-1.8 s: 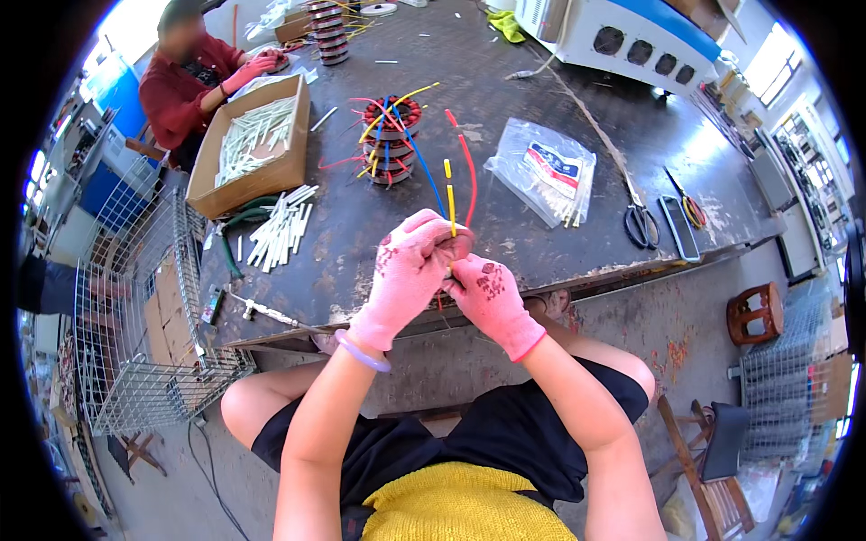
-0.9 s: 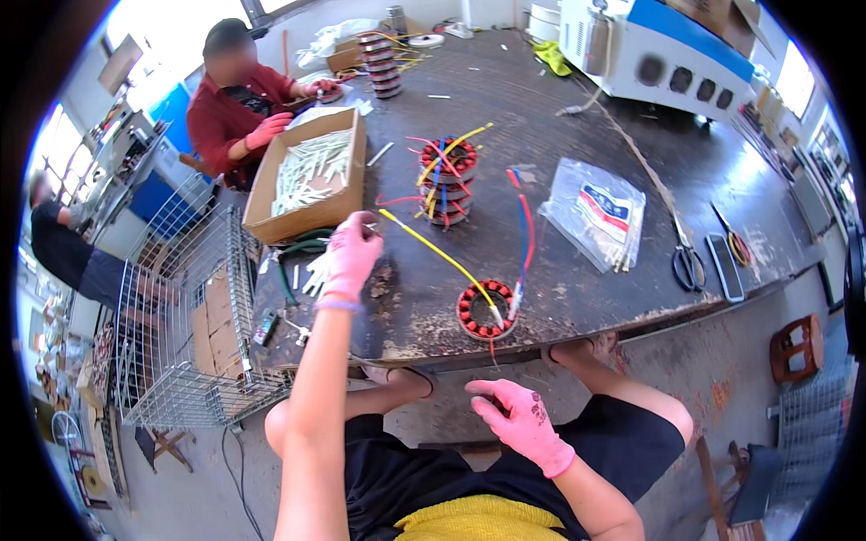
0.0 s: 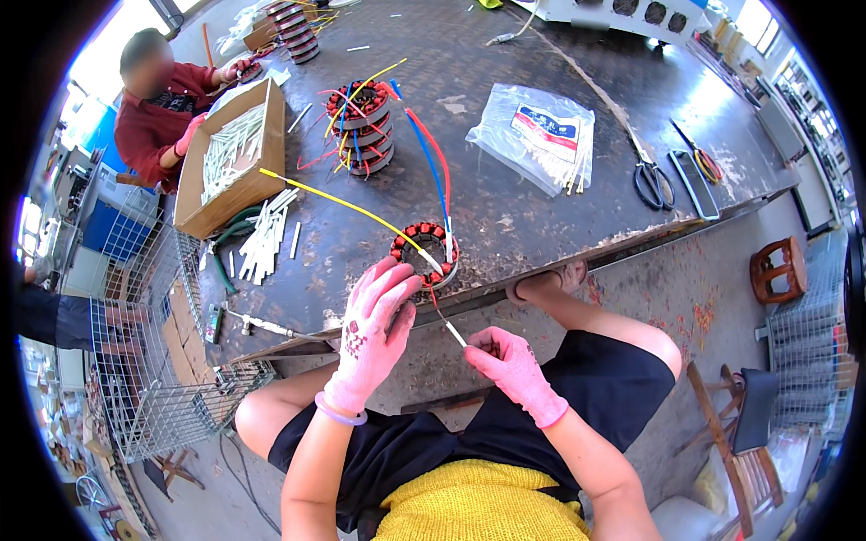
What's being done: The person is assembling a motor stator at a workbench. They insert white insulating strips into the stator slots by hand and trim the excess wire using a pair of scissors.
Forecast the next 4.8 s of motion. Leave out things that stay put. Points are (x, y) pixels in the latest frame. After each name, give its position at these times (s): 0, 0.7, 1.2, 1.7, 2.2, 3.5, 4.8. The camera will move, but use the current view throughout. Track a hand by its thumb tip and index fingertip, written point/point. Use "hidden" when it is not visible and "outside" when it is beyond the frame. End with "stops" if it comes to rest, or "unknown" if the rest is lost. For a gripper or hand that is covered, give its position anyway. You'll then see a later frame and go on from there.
short white insulating sleeve: (456, 334) (429, 298) (404, 264) (402, 251) hidden hidden hidden
left hand: (409, 308)/(415, 278) (425, 295)/(422, 264) (410, 272)/(380, 223) (400, 287)/(401, 236) (405, 299)/(386, 260) (424, 300)/(410, 276) (418, 302)/(415, 278)
right hand: (466, 352)/(466, 349) (433, 314)/(430, 318) (440, 288)/(439, 233) (423, 299)/(432, 266) (407, 262)/(400, 251) (430, 278)/(420, 265) (461, 281)/(438, 258)

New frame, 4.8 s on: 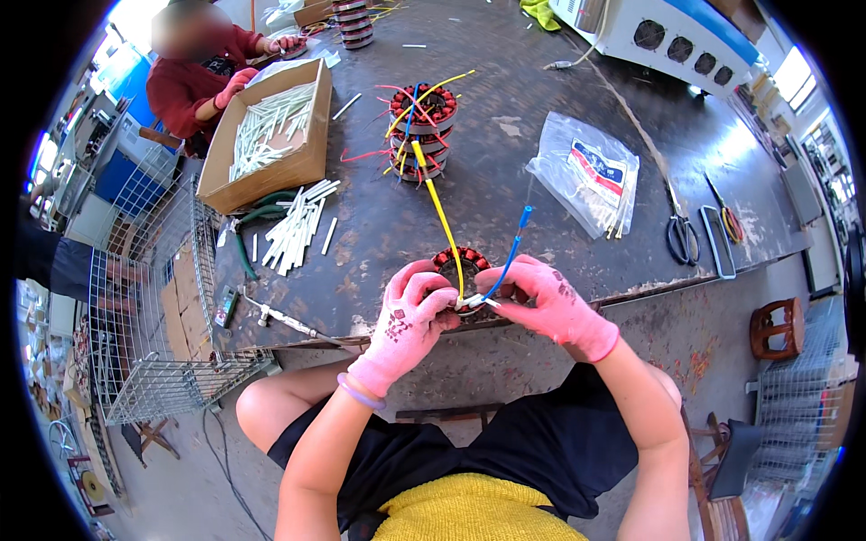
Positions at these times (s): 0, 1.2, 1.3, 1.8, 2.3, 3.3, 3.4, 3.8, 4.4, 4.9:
white cable tie: hidden hidden hidden hidden hidden (606, 253) (609, 254) (608, 257) (489, 357) (480, 350)
left hand: (450, 319)/(455, 296) (452, 307)/(456, 297) (442, 309)/(454, 300) (435, 311)/(438, 299) (439, 305)/(447, 292) (446, 309)/(452, 295) stops
right hand: (502, 307)/(483, 281) (475, 301)/(472, 273) (474, 306)/(471, 280) (464, 315)/(466, 305) (532, 278)/(534, 262) (581, 311)/(586, 296) (582, 308)/(587, 293) (583, 310)/(585, 299) (503, 430)/(501, 417) (492, 420)/(489, 405)

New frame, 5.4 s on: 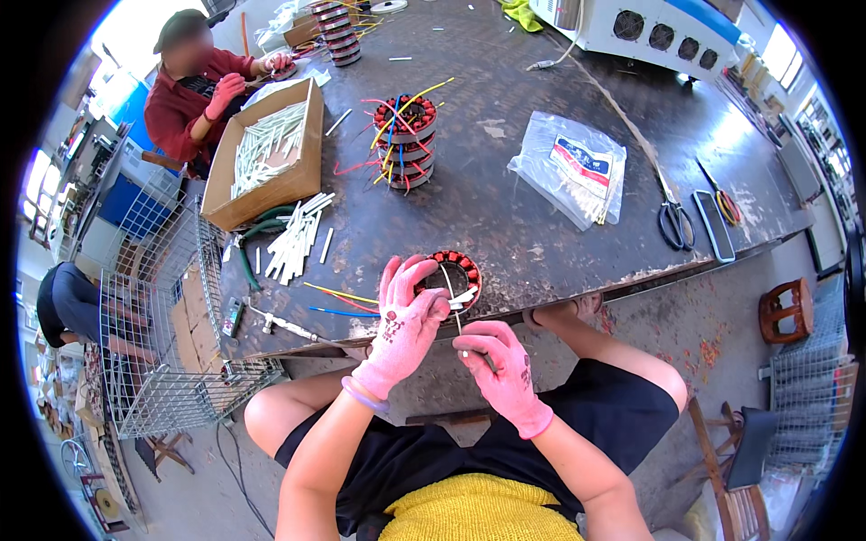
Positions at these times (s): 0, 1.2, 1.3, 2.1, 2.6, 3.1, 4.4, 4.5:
white cable tie: (453, 300) (464, 312) (465, 313) (474, 331) (479, 323) (429, 250) hidden hidden
right hand: (466, 354)/(460, 339) (459, 304)/(456, 325) (460, 301)/(458, 325) (480, 310)/(476, 280) (470, 321)/(468, 320) (439, 259)/(445, 260) (588, 291)/(594, 260) (588, 298)/(591, 272)

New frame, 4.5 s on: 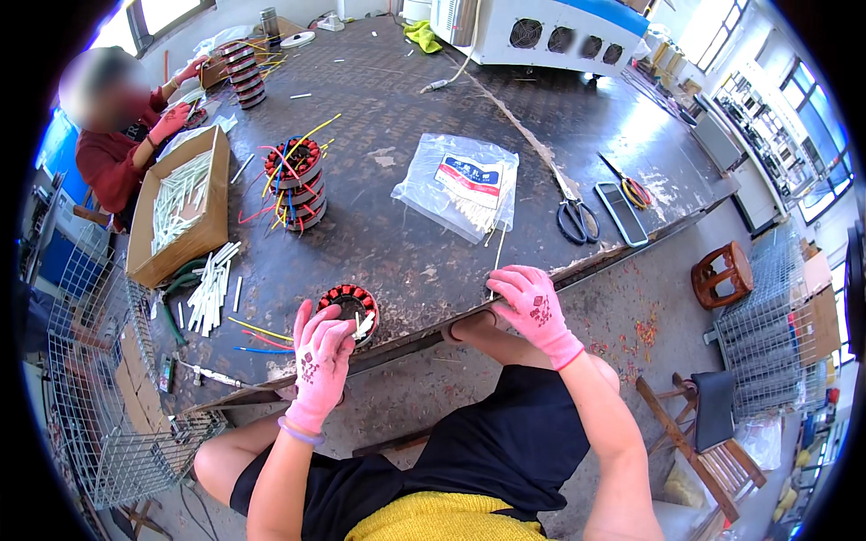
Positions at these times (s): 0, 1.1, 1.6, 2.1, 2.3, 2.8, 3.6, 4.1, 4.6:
white cable tie: hidden (395, 309) (398, 310) (399, 311) (401, 309) (402, 311) (375, 284) (385, 285) (383, 298)
white cable tie: (497, 260) (390, 382) (368, 341) (378, 352) (376, 344) (376, 346) (363, 339) (384, 347) (379, 348)
left hand: (349, 338)/(352, 327) (356, 340)/(354, 331) (355, 339)/(352, 327) (361, 345)/(367, 320) (362, 346)/(369, 325) (364, 346)/(370, 327) (367, 341)/(367, 325) (360, 341)/(366, 314) (367, 346)/(373, 331)
right hand: (494, 308)/(491, 282) (416, 436)/(410, 431) (382, 393)/(381, 381) (377, 362)/(371, 355) (380, 354)/(373, 353) (376, 356)/(371, 358) (373, 341)/(368, 329) (384, 345)/(374, 322) (371, 330)/(373, 332)

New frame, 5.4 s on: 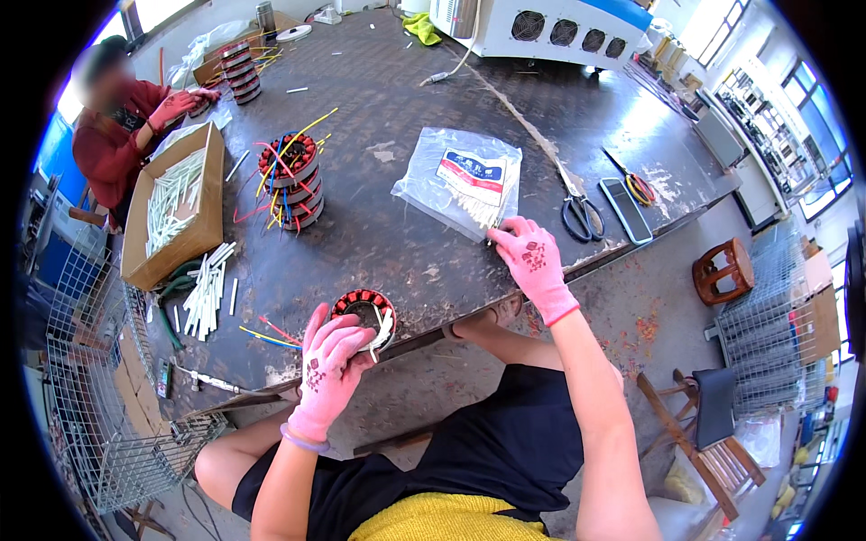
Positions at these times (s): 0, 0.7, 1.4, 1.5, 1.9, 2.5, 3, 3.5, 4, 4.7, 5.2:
white cable tie: (379, 319) (362, 338) (365, 341) (366, 342) (366, 341) (366, 342) (370, 343) (372, 344) (373, 344) (356, 308) (361, 309)
white cable tie: (372, 352) (346, 372) (346, 376) (346, 376) (346, 376) (352, 380) (355, 388) (361, 391) (359, 390) (358, 378) (361, 375)
white cable tie: (497, 225) (425, 352) (411, 371) (412, 371) (395, 353) (387, 338) (388, 344) (384, 341) (384, 339) (375, 326) (391, 315)
left hand: (369, 354)/(370, 336) (359, 368)/(357, 345) (362, 370)/(359, 344) (364, 368)/(359, 345) (371, 367)/(359, 341) (376, 365)/(371, 328) (376, 365)/(376, 330) (379, 367)/(377, 330) (379, 364)/(378, 329) (380, 340)/(373, 327) (391, 342)/(380, 326)
right hand: (499, 247)/(493, 237) (478, 386)/(467, 379) (452, 408)/(447, 405) (451, 405)/(446, 402) (429, 382)/(417, 377) (391, 346)/(382, 349) (393, 349)/(388, 361) (390, 348)/(389, 363) (387, 346)/(390, 362) (388, 330)/(378, 320) (401, 304)/(389, 295)

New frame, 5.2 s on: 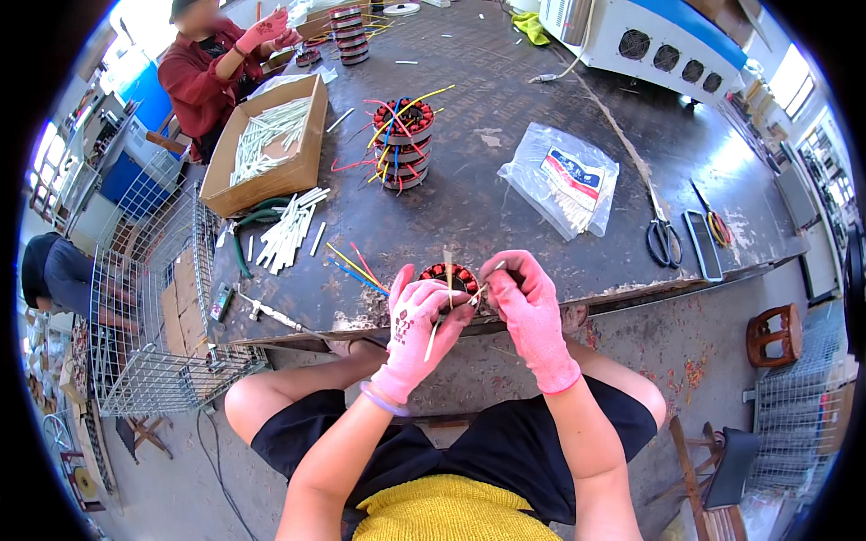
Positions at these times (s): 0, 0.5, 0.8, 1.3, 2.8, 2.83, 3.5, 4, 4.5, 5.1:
red-wound stator ring with colored leads: (448, 293) (449, 292) (451, 293) (448, 294) (428, 289) stops
white cable tie: (449, 277) (482, 345) (480, 324) hidden hidden hidden hidden (398, 324) (403, 321) (376, 326)
white cable tie: (432, 341) (440, 354) (459, 362) (449, 353) (366, 312) stops
white cable tie: (482, 288) (493, 275) (468, 280) (450, 271) (391, 343) (390, 343) (376, 340) (361, 350) stops
black-handled scissors: (660, 230) (660, 230) (660, 230) (660, 230) (485, 373) (485, 373) (489, 377) (470, 382) (465, 375) (461, 376)
left hand: (469, 316)/(463, 298) (464, 329)/(464, 296) (462, 333)/(464, 308) (470, 324)/(464, 304) (411, 337)/(419, 329) (411, 337)/(419, 330) (409, 329)/(404, 314) (383, 332)/(397, 333) stops
right hand: (493, 280)/(485, 269) (478, 300)/(470, 302) (466, 296)/(463, 299) (522, 233)/(516, 230) (503, 385)/(482, 410) (503, 384)/(482, 409) (502, 392)/(488, 411) (485, 389)/(472, 414) (472, 384)/(468, 408) (465, 392)/(462, 403)

